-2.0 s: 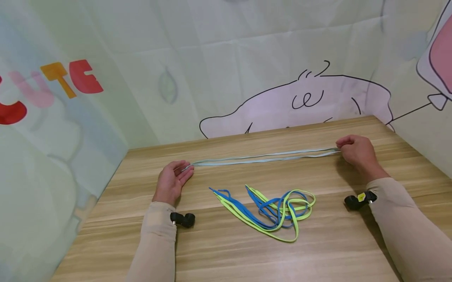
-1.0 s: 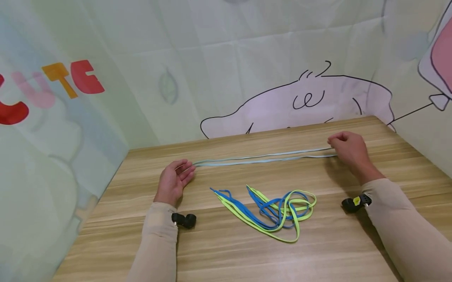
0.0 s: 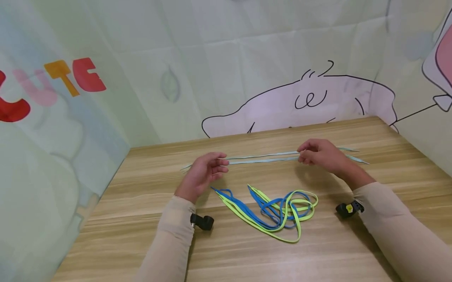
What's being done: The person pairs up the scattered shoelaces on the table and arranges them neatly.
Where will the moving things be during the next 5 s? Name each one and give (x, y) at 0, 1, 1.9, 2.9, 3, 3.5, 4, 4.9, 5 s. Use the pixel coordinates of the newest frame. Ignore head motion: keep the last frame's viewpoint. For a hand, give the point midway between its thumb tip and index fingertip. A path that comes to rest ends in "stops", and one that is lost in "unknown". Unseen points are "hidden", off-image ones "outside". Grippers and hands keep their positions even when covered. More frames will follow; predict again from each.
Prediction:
bright blue shoelace: (271, 204) (271, 204) (271, 204) (276, 206) (276, 206) (276, 205) (277, 198) (275, 187) (276, 187)
left hand: (215, 155) (254, 180) (260, 199) (262, 204) (263, 205) (263, 204) (264, 200) (262, 192) (262, 192)
right hand: (290, 152) (272, 186) (268, 196) (271, 204) (272, 204) (273, 203) (273, 196) (270, 187) (270, 185)

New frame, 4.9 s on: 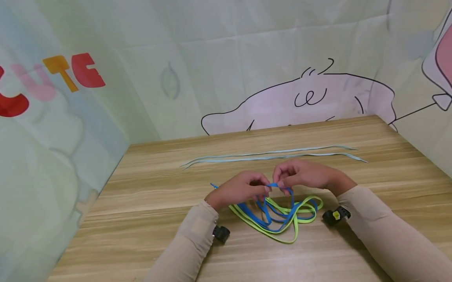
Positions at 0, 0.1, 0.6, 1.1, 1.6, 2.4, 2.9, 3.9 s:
bright blue shoelace: (274, 185) (274, 184) (274, 179) (275, 177) (276, 176) (270, 161) (266, 158) (260, 155)
left hand: (261, 189) (261, 189) (260, 188) (258, 187) (256, 186) (245, 165) (233, 157) (220, 155)
right hand: (269, 185) (268, 182) (269, 175) (271, 170) (274, 168) (281, 160) (284, 157) (284, 155)

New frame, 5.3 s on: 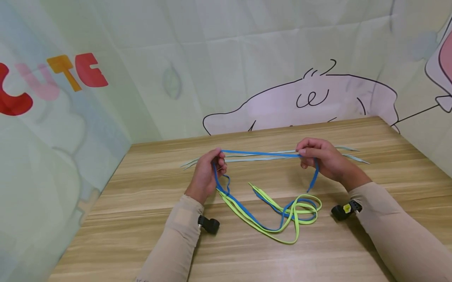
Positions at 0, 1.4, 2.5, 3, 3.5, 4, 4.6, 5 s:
bright blue shoelace: (259, 154) (261, 151) (257, 149) (257, 149) (261, 147) (264, 148) (267, 149) (268, 151)
left hand: (214, 152) (211, 152) (185, 148) (182, 148) (182, 148) (181, 150) (182, 151) (183, 153)
right hand: (289, 152) (299, 146) (305, 142) (309, 141) (318, 137) (324, 137) (329, 139) (330, 140)

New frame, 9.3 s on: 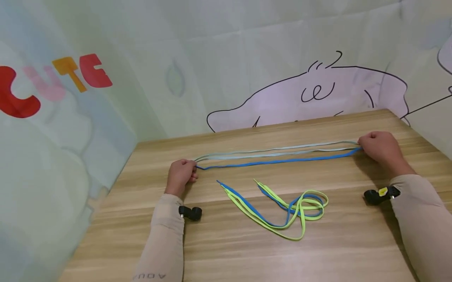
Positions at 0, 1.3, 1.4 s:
right hand: (352, 145) (349, 136) (343, 135)

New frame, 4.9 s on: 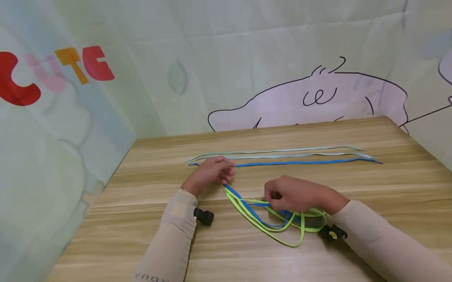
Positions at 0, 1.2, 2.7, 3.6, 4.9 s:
bright blue shoelace: (287, 216) (289, 211) (288, 208) (292, 193) (286, 153)
left hand: (226, 165) (228, 164) (248, 183) (216, 162) (191, 147)
right hand: (262, 202) (255, 194) (258, 187) (264, 184) (284, 158)

